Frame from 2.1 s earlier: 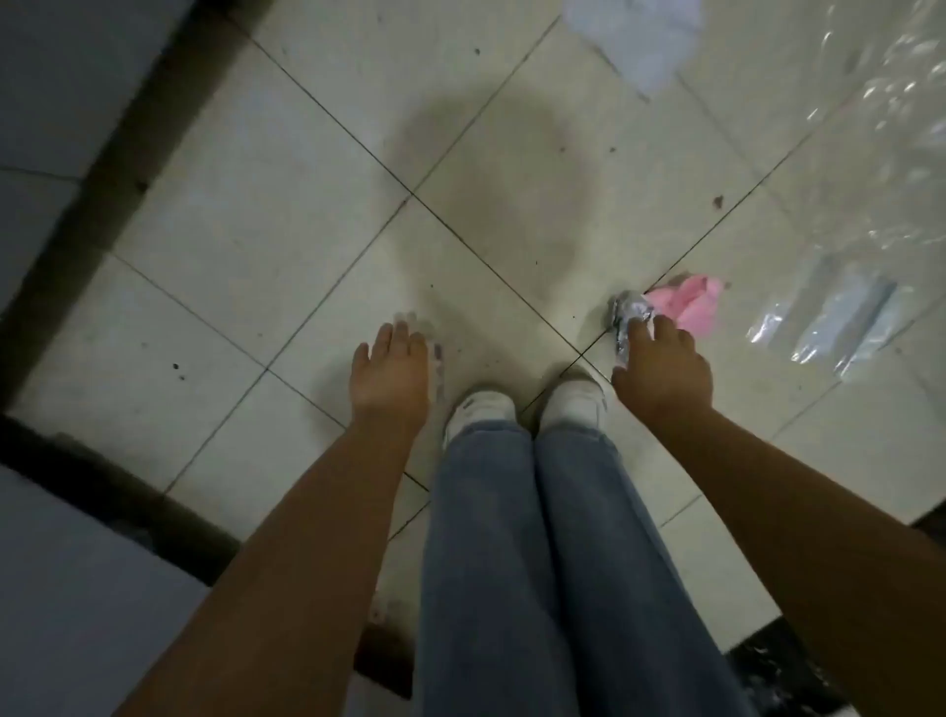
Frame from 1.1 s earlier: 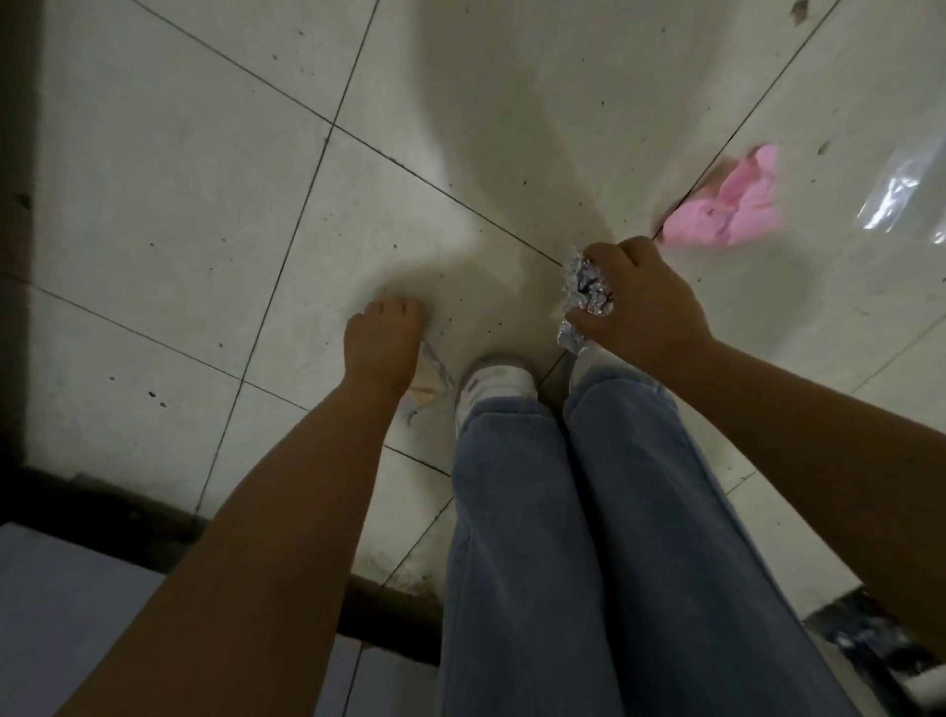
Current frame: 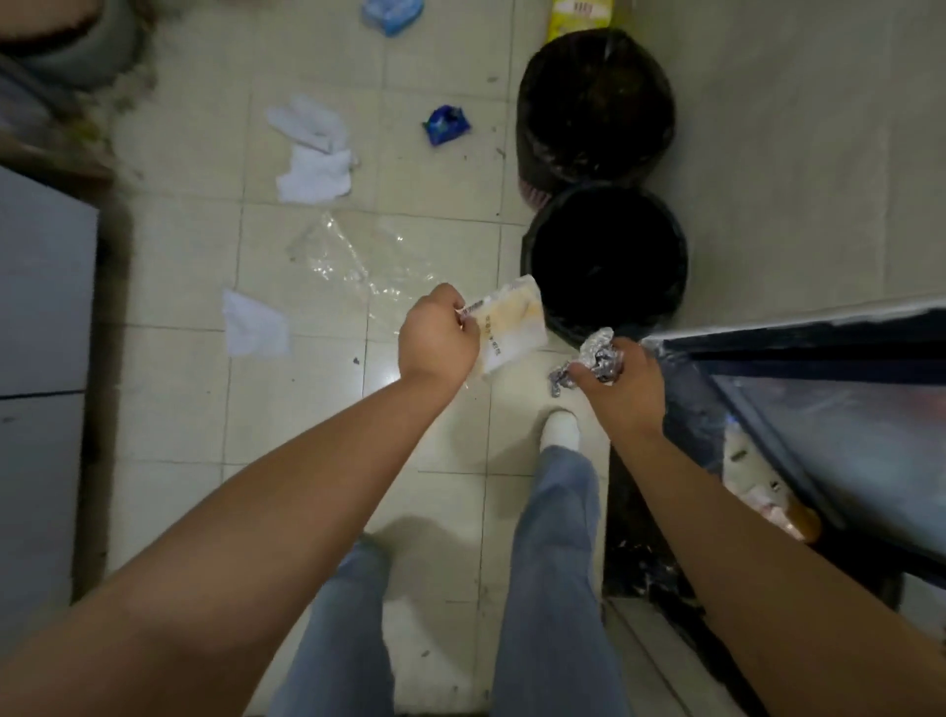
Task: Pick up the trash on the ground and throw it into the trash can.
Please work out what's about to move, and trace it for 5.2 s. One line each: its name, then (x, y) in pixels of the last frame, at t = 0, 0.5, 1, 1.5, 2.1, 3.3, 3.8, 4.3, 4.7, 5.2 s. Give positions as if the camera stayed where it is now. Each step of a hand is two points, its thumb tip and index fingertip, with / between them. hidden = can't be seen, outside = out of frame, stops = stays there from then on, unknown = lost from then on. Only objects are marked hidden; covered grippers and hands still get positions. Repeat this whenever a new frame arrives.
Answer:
white and orange sachet: (507, 322) (584, 301) (583, 302) (583, 302) (583, 302) (583, 302) hidden hidden hidden hidden
crumpled silver foil: (593, 359) (616, 280) (593, 283) (593, 283) (593, 283) (593, 283) (593, 283) hidden hidden hidden
crumpled pink paper: (375, 412) (375, 412) (375, 412) (375, 412) (379, 423) (543, 240) (606, 231) hidden hidden hidden
small clear zip bag: (451, 361) (451, 361) (451, 361) (451, 361) (451, 361) (614, 304) (602, 291) (588, 294) stops
left hand: (460, 312)/(456, 305) (615, 254)/(595, 250) (465, 283)/(458, 250) (316, 360)/(329, 336) (345, 444)/(360, 430) (521, 216)/(522, 197) (591, 247)/(589, 237) (478, 188)/(466, 146) (262, 245)/(240, 204) (230, 291)/(220, 272)
right hand: (570, 366)/(608, 346) (689, 254)/(710, 253) (562, 272)/(571, 240) (423, 379)/(441, 370) (427, 405)/(435, 391) (675, 276)/(670, 271) (650, 271)/(641, 272) (541, 162)/(552, 132) (383, 207)/(395, 177) (298, 258)/(308, 229)

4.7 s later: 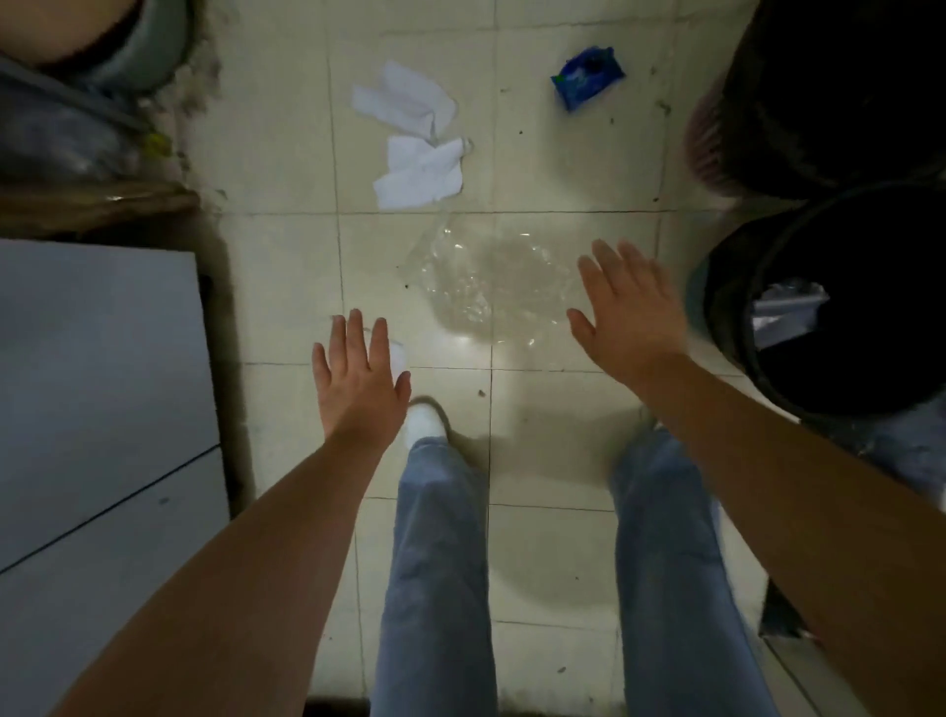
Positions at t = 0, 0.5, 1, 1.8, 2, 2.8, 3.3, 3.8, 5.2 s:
large clear plastic bag: (488, 281) (488, 281) (481, 291) (601, 165) (923, 148) (910, 299) (785, 307) hidden hidden
flat white tissue: (390, 358) (390, 358) (367, 358) (408, 314) (564, 251) (867, 259) (770, 295) (771, 303) (771, 303)
crumpled white tissue: (420, 172) (420, 172) (420, 172) (420, 172) (420, 172) (420, 172) (420, 172) (420, 172) (457, 131)
left hand: (406, 364)/(371, 308) (347, 351)/(332, 326) (370, 354)/(370, 356) (393, 282)/(397, 283) (531, 208)/(529, 214) (845, 287)/(835, 272) (761, 299)/(768, 278) (816, 103)/(825, 44) (439, 135)/(442, 132)
right hand: (571, 306)/(582, 248) (419, 307)/(424, 266) (446, 298)/(441, 281) (574, 211)/(576, 221) outside (899, 348)/(900, 323) (779, 348)/(785, 330) (938, 202)/outside (566, 84)/(576, 45)

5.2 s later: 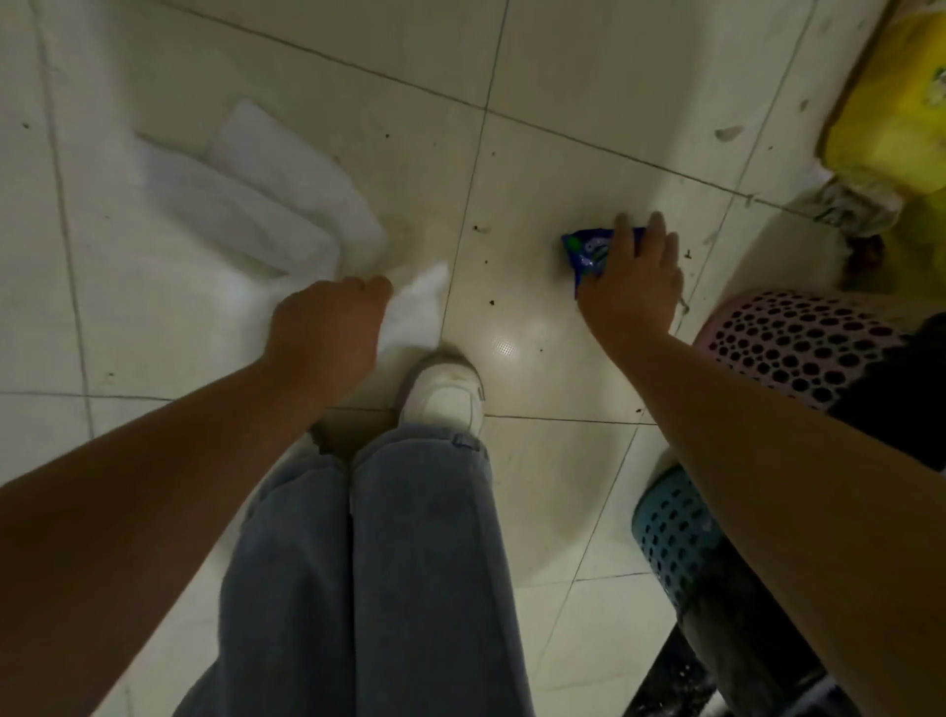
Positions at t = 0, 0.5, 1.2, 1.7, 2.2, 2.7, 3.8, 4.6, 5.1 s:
crumpled white tissue: (396, 308) (575, 283) outside outside outside hidden hidden hidden hidden
folded white tissue: (263, 200) (263, 200) (263, 200) (263, 200) (263, 200) (263, 200) outside outside (872, 629)
dark blue wrapper: (599, 254) (589, 292) outside (802, 672) (751, 643) stops
light blue wipes packet: outside outside outside outside outside outside outside outside (823, 620)
left hand: (359, 316)/(363, 294) (548, 259)/(541, 256) outside outside/(892, 691) outside unknown
right hand: (597, 274)/(627, 210) (650, 310)/(699, 290) outside outside outside unknown

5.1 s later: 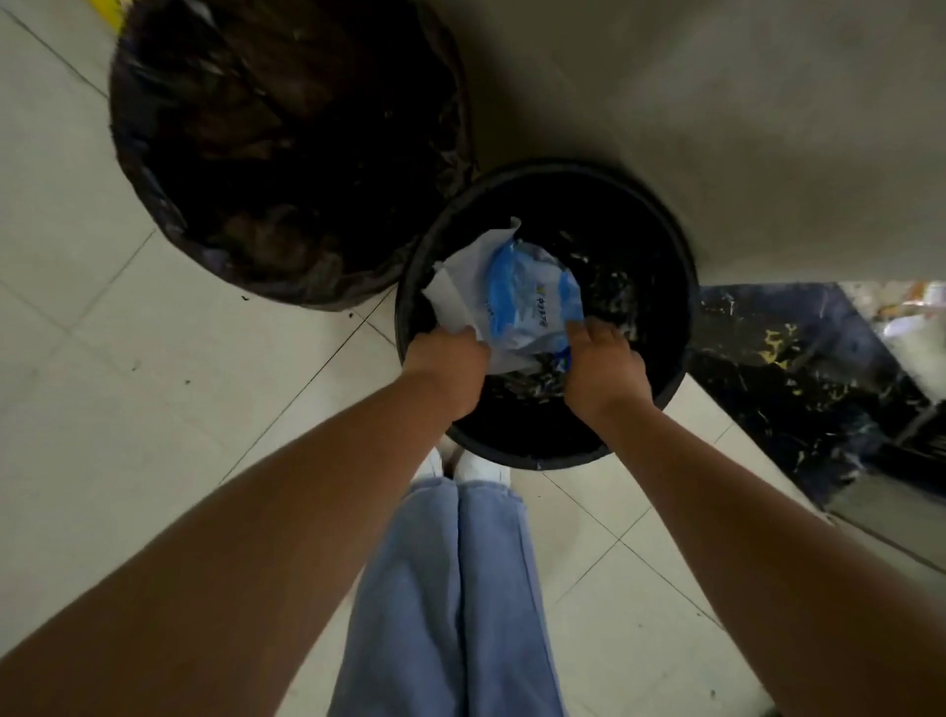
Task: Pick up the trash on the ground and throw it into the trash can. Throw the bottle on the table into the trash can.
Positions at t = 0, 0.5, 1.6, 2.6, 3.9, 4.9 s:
folded white tissue: (467, 293) (462, 340) stops
left hand: (465, 369)/(472, 344) (138, 148)/outside unknown
right hand: (576, 365)/(572, 308) (304, 140)/outside unknown

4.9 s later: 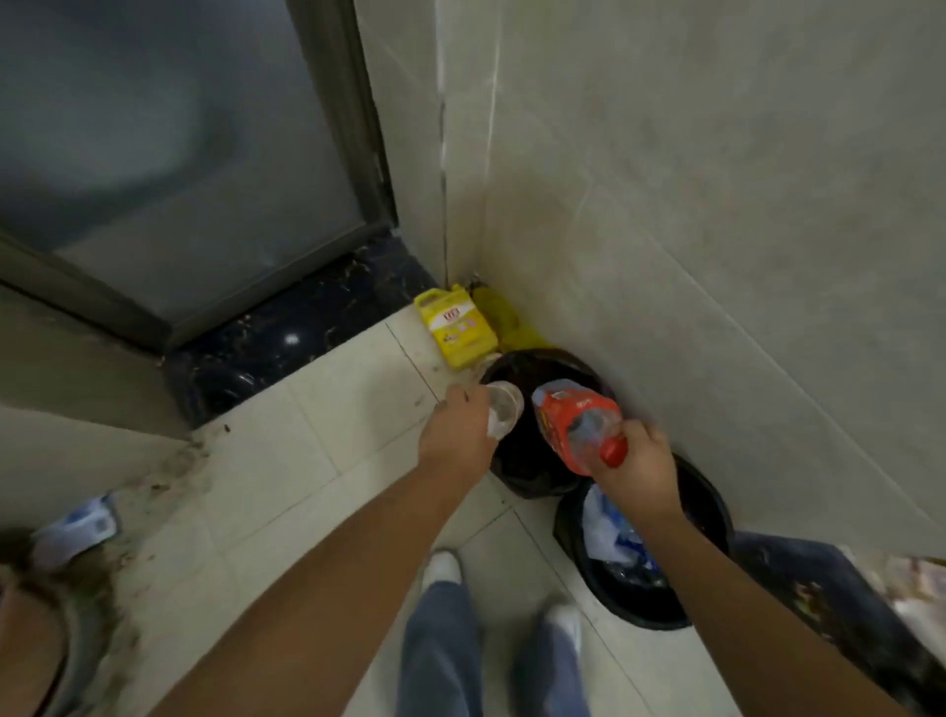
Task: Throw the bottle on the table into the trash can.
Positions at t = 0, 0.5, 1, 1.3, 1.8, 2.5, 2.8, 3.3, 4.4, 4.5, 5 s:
small white-label bottle: (501, 407) (511, 437) stops
red and blue bottle: (578, 423) (557, 434) hidden hidden hidden hidden hidden hidden (532, 406) stops
clear bottle with purple cap: hidden hidden hidden hidden hidden hidden hidden hidden (893, 671) (762, 470) (552, 430)
left hand: (491, 433)/(477, 393) (517, 451)/(514, 427) (294, 420)/(248, 377) unknown
right hand: (601, 458)/(617, 430) (564, 461)/(567, 445) (357, 394)/(344, 328) unknown

